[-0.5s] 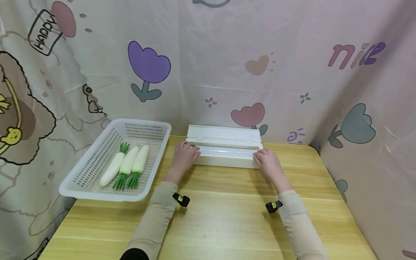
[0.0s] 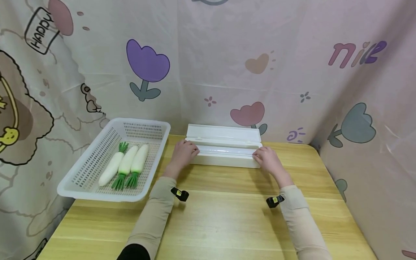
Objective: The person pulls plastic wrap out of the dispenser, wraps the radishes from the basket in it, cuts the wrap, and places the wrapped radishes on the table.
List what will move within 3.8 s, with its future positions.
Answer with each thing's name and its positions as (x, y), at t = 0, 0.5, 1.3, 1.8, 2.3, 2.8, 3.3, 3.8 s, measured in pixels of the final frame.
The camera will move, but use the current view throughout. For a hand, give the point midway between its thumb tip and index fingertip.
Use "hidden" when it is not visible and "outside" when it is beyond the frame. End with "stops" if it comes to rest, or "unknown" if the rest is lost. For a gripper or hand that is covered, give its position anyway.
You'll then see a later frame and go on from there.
left hand: (194, 151) (194, 150) (193, 147) (193, 146) (194, 146) (195, 143) (195, 140) (191, 142)
right hand: (250, 157) (249, 157) (242, 153) (244, 150) (250, 149) (251, 146) stops

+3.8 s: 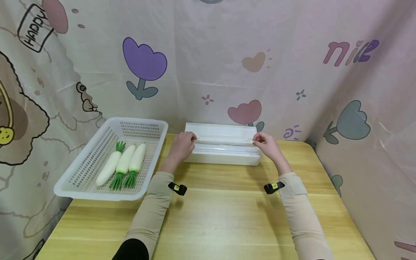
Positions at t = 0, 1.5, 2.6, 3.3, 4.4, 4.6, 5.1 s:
clear plastic wrap sheet: (224, 143) (224, 138) (227, 130) (228, 124) (226, 157) (225, 166) (223, 182)
left hand: (189, 140) (187, 131) (186, 115) (185, 104) (177, 162) (177, 180) (176, 208)
right hand: (251, 141) (259, 131) (267, 117) (274, 108) (279, 166) (279, 181) (267, 206)

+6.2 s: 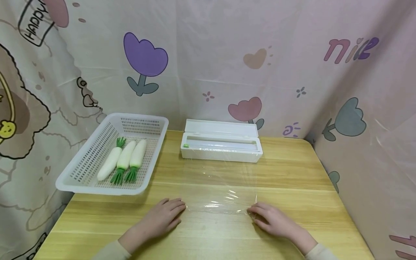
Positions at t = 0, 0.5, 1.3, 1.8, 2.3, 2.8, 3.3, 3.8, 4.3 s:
left hand: (179, 216) (180, 220) (184, 215) (182, 219) (182, 221) (178, 224) (167, 200) (145, 161) (138, 144)

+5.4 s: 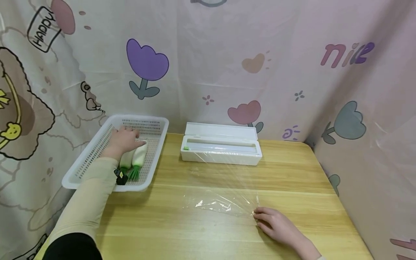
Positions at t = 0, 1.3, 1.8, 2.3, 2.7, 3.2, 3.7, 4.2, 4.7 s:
white radish with green leaves: (138, 156) (142, 144) (149, 132) (174, 138) (201, 160) (223, 183) (228, 192) (226, 191) (225, 190)
clear plastic wrap sheet: (222, 184) (221, 184) (221, 184) (221, 184) (223, 184) (229, 174) (227, 176) (225, 179) (223, 180)
left hand: (136, 141) (139, 142) (147, 130) (171, 139) (199, 162) (222, 184) (228, 195) (220, 192) (192, 201)

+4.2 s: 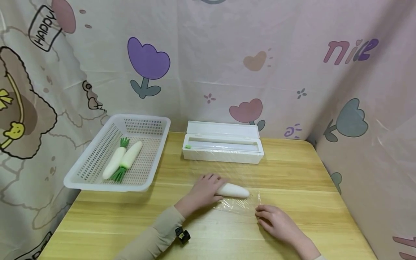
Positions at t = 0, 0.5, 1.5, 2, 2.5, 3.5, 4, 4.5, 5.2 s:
white radish with green leaves: (228, 190) (227, 188) (227, 188) (227, 188) (227, 188) (227, 188) (227, 188) (226, 188) (225, 181)
left hand: (222, 191) (194, 199) (185, 202) (185, 192) (185, 185) (185, 183) (187, 184) (206, 194) (210, 185)
right hand: (254, 220) (254, 220) (255, 213) (256, 207) (253, 190) (252, 191) (260, 189) (241, 199) (236, 184)

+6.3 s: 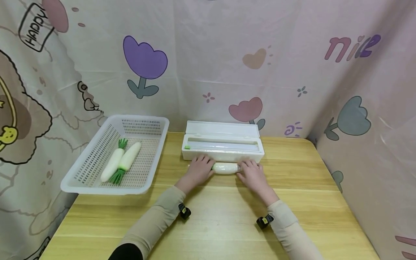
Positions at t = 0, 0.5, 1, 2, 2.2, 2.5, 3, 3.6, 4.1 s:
left hand: (211, 167) (200, 163) (181, 152) (179, 146) (179, 146) (179, 145) (177, 146) (178, 148) (182, 149)
right hand: (234, 170) (234, 166) (217, 159) (187, 150) (188, 151) (189, 152) (189, 151) (186, 149) (190, 146)

